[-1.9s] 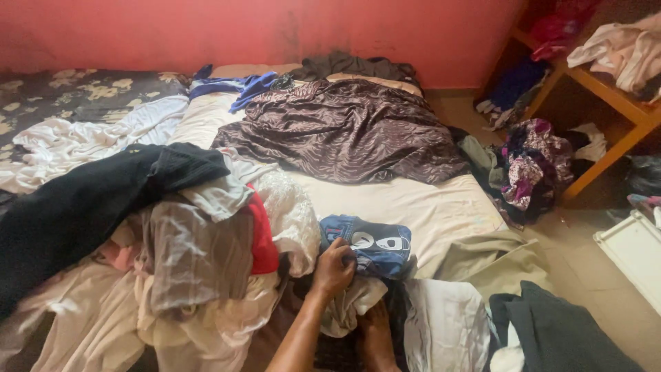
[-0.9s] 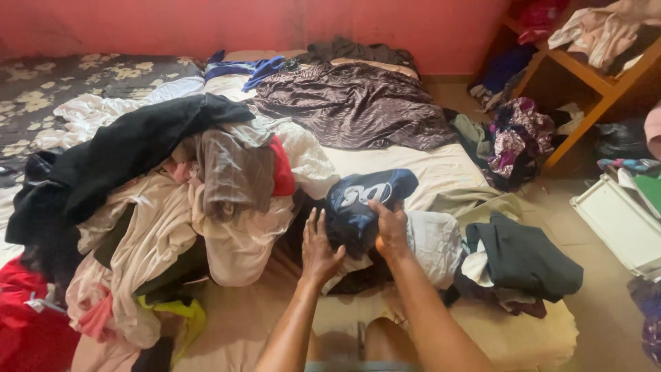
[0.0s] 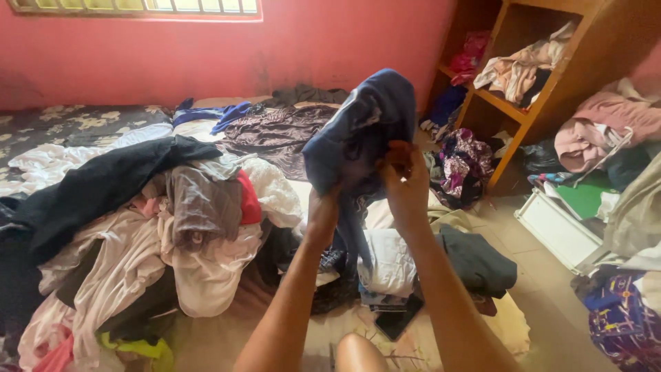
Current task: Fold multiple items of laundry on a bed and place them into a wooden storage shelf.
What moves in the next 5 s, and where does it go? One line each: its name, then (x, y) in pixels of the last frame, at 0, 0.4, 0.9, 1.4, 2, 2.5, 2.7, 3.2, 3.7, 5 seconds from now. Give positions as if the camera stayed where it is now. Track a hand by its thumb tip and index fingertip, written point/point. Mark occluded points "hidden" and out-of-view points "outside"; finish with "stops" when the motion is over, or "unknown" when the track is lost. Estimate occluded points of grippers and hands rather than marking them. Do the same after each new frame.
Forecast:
blue jeans with white lettering: (362, 139) (443, 208) (427, 186) (356, 193) (410, 232) (398, 226) (410, 197) (451, 234) (437, 275) (390, 238)
left hand: (340, 181)/(340, 167) (417, 219)/(432, 174) (378, 207)/(403, 201) (334, 216)/(348, 211) (303, 204)/(323, 185) (402, 210)/(402, 188) (380, 198)/(406, 188) (402, 268)/(382, 249) (411, 259)/(400, 257) (390, 258)/(388, 245)
right hand: (379, 166)/(386, 146) (412, 208)/(407, 185) (419, 201)/(415, 182) (417, 197)/(409, 192) (508, 244)/(509, 239) (376, 299)/(418, 249) (402, 271)/(416, 252) (479, 242)/(460, 231) (484, 259)/(461, 257) (398, 269)/(401, 247)

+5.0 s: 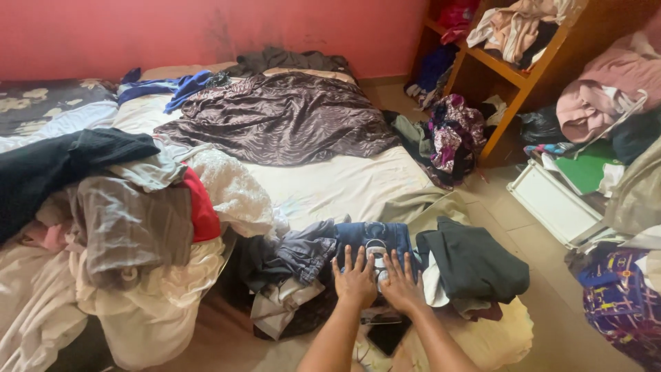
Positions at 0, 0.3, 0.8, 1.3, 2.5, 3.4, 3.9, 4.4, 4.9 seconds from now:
blue jeans with white lettering: (374, 248) (370, 250) (367, 333) stops
dark gray shorts: (305, 251) (305, 251) (309, 256) (280, 226) (286, 226) (293, 258) (309, 231) (326, 251) outside
left hand: (374, 271)/(371, 252) (371, 273)/(368, 251) (305, 293)/(305, 263) (233, 194)/(234, 191) (187, 217)/(200, 188) (228, 167)/(243, 177) (255, 204)/(263, 220) (253, 211)/(270, 241) (262, 253)/(263, 255)
right hand: (384, 281)/(387, 253) (382, 278)/(384, 251) (347, 316)/(341, 289) (300, 276)/(330, 227) (373, 154)/(361, 140) (337, 224)/(296, 219) (309, 270)/(316, 196) (330, 233)/(331, 231) outside

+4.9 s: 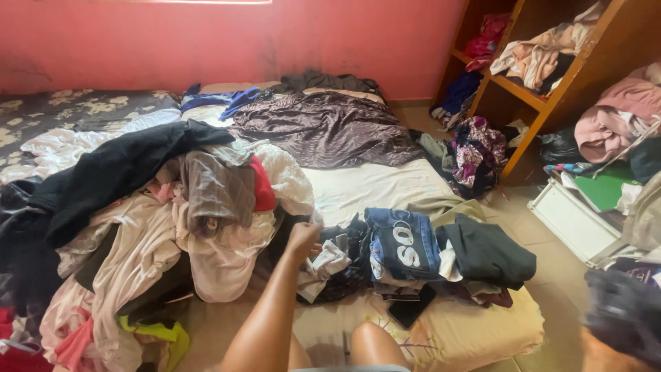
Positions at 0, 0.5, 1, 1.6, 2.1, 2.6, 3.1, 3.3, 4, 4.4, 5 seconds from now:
light gray shorts: (326, 265) (345, 252) (356, 213) (393, 229) (381, 226) (375, 223) (373, 217) (371, 220) (397, 211) (394, 208) (409, 225)
left hand: (322, 224)/(320, 229) (335, 259)/(327, 250) (321, 213)/(329, 211) (363, 220)/(337, 185) (315, 175)/(314, 159) (327, 155)/(321, 131) (315, 153)/(313, 127) (314, 152)/(313, 128) (298, 160)/(300, 152) (303, 145)/(304, 141) (330, 165)/(318, 148)
right hand: (610, 300)/(563, 288) (434, 242)/(425, 241) (363, 220)/(338, 232) (377, 186)/(359, 165) (393, 159)/(399, 135) (384, 161)/(391, 156) (405, 176)/(414, 174) (411, 164)/(407, 157) (419, 129)/(412, 129) (435, 124)/(431, 128) (416, 162)/(415, 143)

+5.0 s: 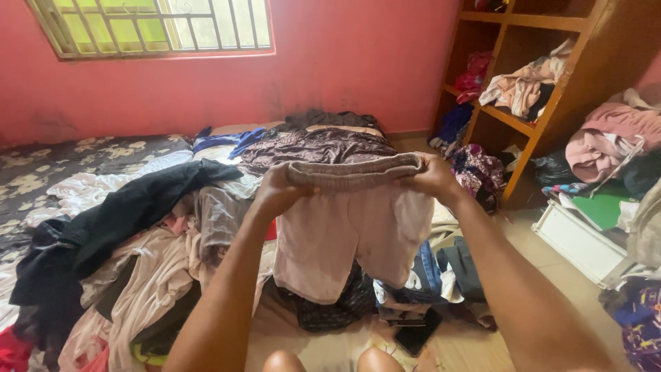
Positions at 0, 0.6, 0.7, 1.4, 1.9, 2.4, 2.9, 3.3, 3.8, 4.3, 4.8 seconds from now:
light gray shorts: (353, 225) (409, 199) (405, 198) (382, 230) (373, 213) (378, 217) (374, 275) (407, 292) (411, 283) (399, 252) (396, 249)
left hand: (316, 190)/(305, 175) (443, 243)/(442, 233) (451, 248)/(449, 238) (344, 188)/(344, 182) (367, 199)/(372, 193) (370, 263)/(363, 249) (356, 261)/(377, 252) (373, 259)/(401, 259) (370, 278)/(379, 275) (399, 271)/(393, 257) (397, 271)/(390, 259)
right hand: (396, 184)/(395, 166) (411, 167)/(410, 162) (412, 166)/(411, 162) (409, 166)/(417, 169) (388, 194)/(387, 187) (390, 212)/(393, 202) (422, 296)/(438, 282) (431, 304)/(426, 287) (429, 284)/(429, 273) (402, 274)/(403, 259) (400, 274)/(399, 263)

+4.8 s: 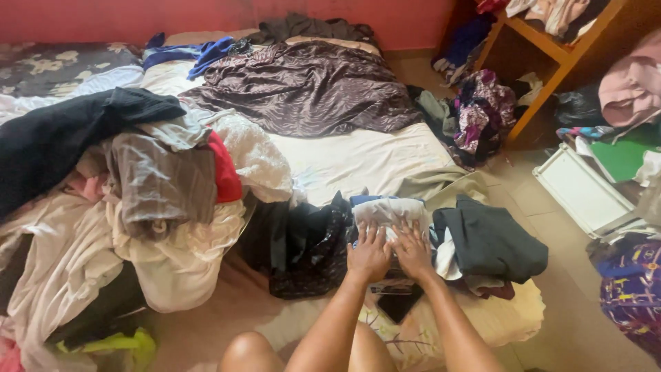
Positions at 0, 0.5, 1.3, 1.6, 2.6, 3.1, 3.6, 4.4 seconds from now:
light gray shorts: (390, 219) (398, 261) stops
black patterned shorts: (308, 271) (301, 274) (313, 247) (275, 295) (297, 277) (290, 304) (320, 318) (303, 326)
left hand: (389, 243)/(381, 226) (337, 246)/(329, 226) (274, 187)/(288, 182) (210, 201)/(227, 184) (265, 185)/(281, 175) (254, 211)/(211, 182) (278, 262)/(269, 245) (278, 207)/(264, 164)
right hand: (392, 241)/(392, 226) (395, 244)/(397, 229) (325, 295)/(339, 272) (347, 264)/(344, 247) (358, 244)/(372, 204) (359, 221)/(352, 219) (374, 217)/(376, 209) (373, 299)/(364, 260)

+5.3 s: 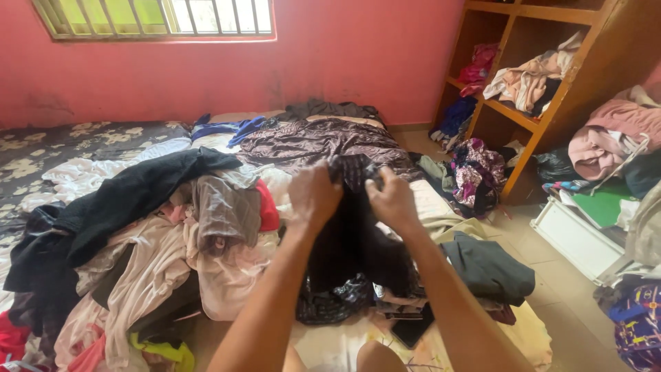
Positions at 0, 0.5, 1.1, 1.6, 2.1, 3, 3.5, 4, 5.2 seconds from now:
black patterned shorts: (353, 227) (350, 246) (320, 248) (347, 244) (375, 273) (405, 260) (403, 266) (402, 267) (410, 279)
left hand: (340, 177)/(326, 176) (338, 189)/(345, 184) (340, 240)/(346, 240) (347, 219)/(375, 218) (365, 253)/(340, 248) (410, 251)/(377, 225) (410, 266)/(407, 247) (409, 269)/(404, 251) (313, 281)/(301, 279)
right hand: (369, 182)/(377, 179) (360, 197)/(367, 187) (321, 205)/(320, 185) (373, 250)/(392, 223) (409, 247)/(396, 239) (426, 263)/(445, 239) (410, 268)/(410, 252) (408, 268)/(409, 254) (328, 286)/(333, 284)

